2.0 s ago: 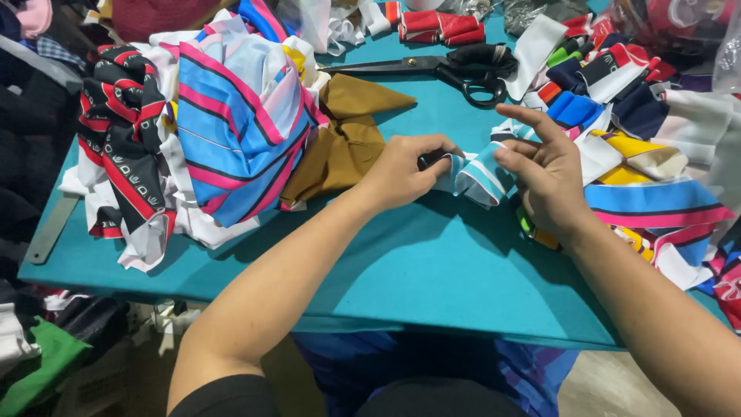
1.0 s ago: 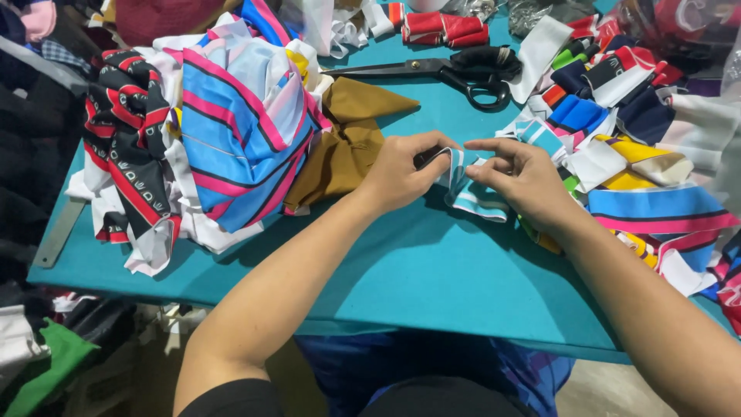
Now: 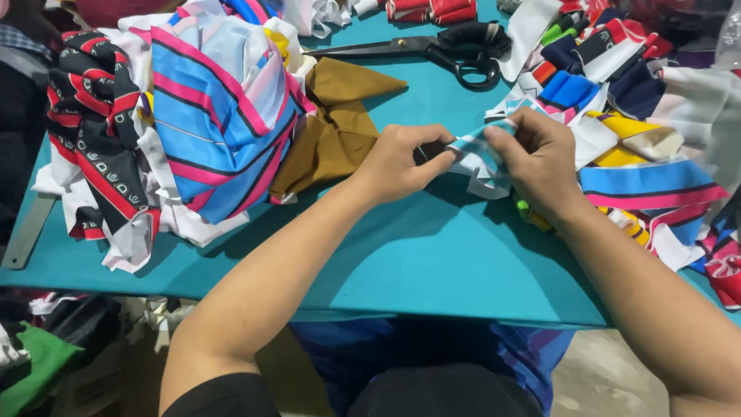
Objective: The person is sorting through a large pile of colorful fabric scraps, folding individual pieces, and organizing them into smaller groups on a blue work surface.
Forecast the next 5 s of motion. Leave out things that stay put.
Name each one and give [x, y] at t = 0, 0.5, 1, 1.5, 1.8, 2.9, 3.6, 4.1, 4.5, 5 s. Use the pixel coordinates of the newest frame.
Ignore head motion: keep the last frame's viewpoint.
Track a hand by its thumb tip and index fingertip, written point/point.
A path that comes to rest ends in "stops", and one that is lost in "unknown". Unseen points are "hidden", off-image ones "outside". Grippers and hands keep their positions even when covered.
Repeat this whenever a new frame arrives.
teal fabric strip with white stripes: [483, 156] [477, 162] [467, 177] [459, 166] [449, 140] [456, 162] [468, 166] [461, 167] [457, 170] [444, 174]
left hand: [454, 151]/[454, 149] [463, 162]/[464, 143] [437, 143]/[448, 136] [451, 158]/[443, 174] [408, 104]/[414, 145] [428, 139]/[435, 135] [438, 162]/[445, 159] [435, 149]/[458, 146] [431, 146]/[443, 156] [440, 164]/[444, 165]
right hand: [487, 126]/[493, 138] [486, 137]/[482, 157] [504, 179]/[487, 126] [440, 192]/[428, 144] [458, 171]/[473, 187] [469, 167]/[470, 175] [482, 171]/[476, 150] [501, 132]/[526, 171] [510, 124]/[520, 152] [482, 139]/[486, 108]

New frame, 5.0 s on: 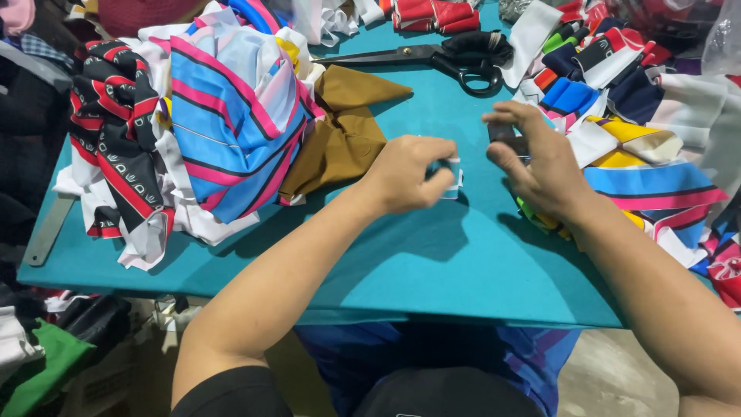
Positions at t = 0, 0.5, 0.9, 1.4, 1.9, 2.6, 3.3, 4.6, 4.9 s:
teal fabric strip with white stripes: [449, 176] [430, 154] [434, 157] [459, 167] [461, 154] [461, 159] [468, 165] [486, 145] [505, 148]
left hand: [445, 167]/[450, 167] [427, 126]/[424, 121] [422, 137]/[425, 131] [453, 162]/[453, 154] [459, 150]/[447, 148] [462, 156]/[455, 160] [469, 162]/[484, 156] [468, 168]/[473, 129] [440, 150]/[446, 139]
right hand: [486, 142]/[490, 112] [473, 161]/[476, 180] [466, 159]/[467, 124] [471, 155]/[487, 101] [483, 152]/[480, 150] [486, 139]/[488, 134] [483, 146]/[479, 139] [523, 127]/[518, 124] [607, 112]/[600, 108]

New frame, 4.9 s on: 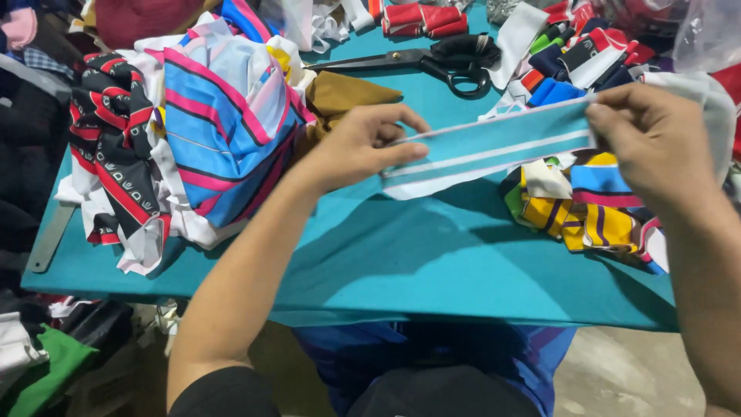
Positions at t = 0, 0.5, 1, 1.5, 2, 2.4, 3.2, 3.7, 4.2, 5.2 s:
teal fabric strip with white stripes: [489, 148] [480, 170] stops
left hand: [425, 152]/[432, 140] [398, 177]/[387, 176] [508, 210]/[521, 206] [566, 229]/[576, 209] [491, 218]/[499, 195] [519, 217]/[529, 189] [578, 223]/[584, 224] [615, 240]/[612, 234] [516, 129]/[500, 152] [447, 165]/[443, 193]
right hand: [591, 110]/[584, 107] [577, 144]/[568, 147] [578, 167]/[604, 146] [402, 241]/[371, 206] [293, 271]/[275, 274] [316, 271]/[310, 276] [567, 220]/[562, 184] [554, 249]/[630, 131] [530, 255]/[548, 198] [566, 159]/[580, 203]

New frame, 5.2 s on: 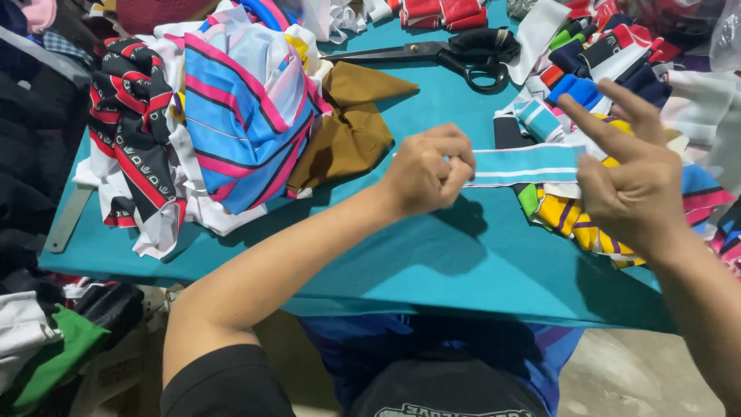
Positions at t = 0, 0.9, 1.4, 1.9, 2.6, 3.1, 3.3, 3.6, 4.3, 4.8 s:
teal fabric strip with white stripes: [498, 166] [498, 166] [498, 166] [498, 166] [498, 166] [489, 167] [495, 166] [501, 160] [517, 143] [527, 148]
left hand: [462, 157]/[456, 186] [469, 167]/[458, 176] [456, 150]/[441, 182] [455, 148]/[433, 189] [455, 149]/[436, 189] [439, 170]/[435, 153] [441, 170]/[433, 159] [443, 168]/[428, 152] [424, 168]/[412, 167] [437, 167]/[439, 153]
right hand: [584, 154]/[597, 199] [581, 194]/[588, 135] [580, 262]/[574, 215] [602, 221]/[611, 175] [632, 181]/[621, 169] [572, 163]/[577, 153] [581, 161]/[579, 155] [574, 146]/[583, 126] [607, 109]/[611, 105] [618, 115]/[623, 112]

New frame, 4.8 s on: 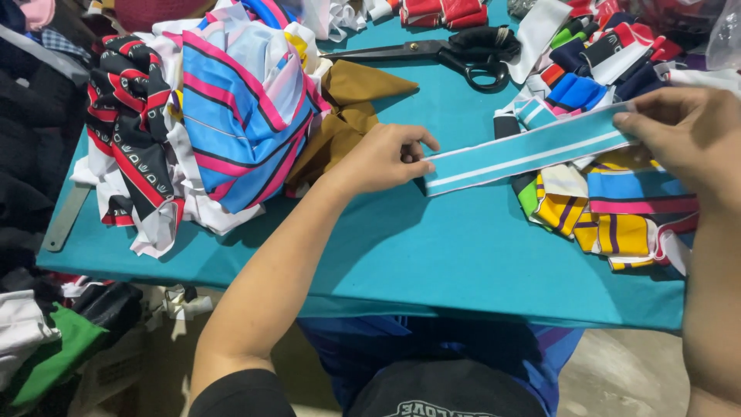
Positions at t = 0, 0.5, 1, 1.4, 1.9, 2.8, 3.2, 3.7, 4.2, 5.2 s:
left hand: [435, 168]/[437, 154] [452, 168]/[421, 163] [443, 160]/[432, 161] [437, 166]/[426, 168] [435, 166]/[424, 167] stops
right hand: [616, 116]/[621, 114] [610, 126]/[612, 121] [622, 121]/[619, 114] [625, 124]/[622, 112] [625, 120]/[619, 114] [616, 128]/[615, 120] [615, 127]/[613, 120] [615, 133]/[614, 124] [613, 132]/[609, 126] [617, 128]/[613, 120]

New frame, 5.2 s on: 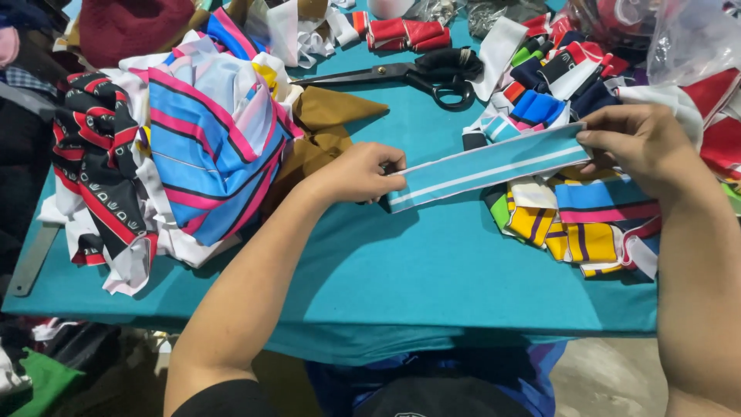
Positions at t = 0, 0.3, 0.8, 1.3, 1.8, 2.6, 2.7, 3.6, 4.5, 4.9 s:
teal fabric strip with white stripes: [485, 166] [489, 164] [489, 167] [495, 164] [506, 155] [410, 194] [412, 195] [451, 182] stops
left hand: [405, 182]/[399, 186] [407, 184]/[383, 185] [411, 191]/[403, 183] [409, 179]/[404, 175] [438, 197]/[435, 186] [403, 145]/[413, 134] [402, 145]/[413, 135] [418, 194]/[410, 183] [418, 183]/[413, 180] [407, 184]/[414, 174]
right hand: [579, 139]/[575, 132] [584, 134]/[581, 127] [576, 133]/[578, 118] [584, 131]/[586, 128] [587, 113]/[589, 113] [415, 182]/[411, 164] [406, 187]/[409, 168] [485, 159]/[479, 151] [483, 163]/[472, 154] [480, 158]/[476, 146]

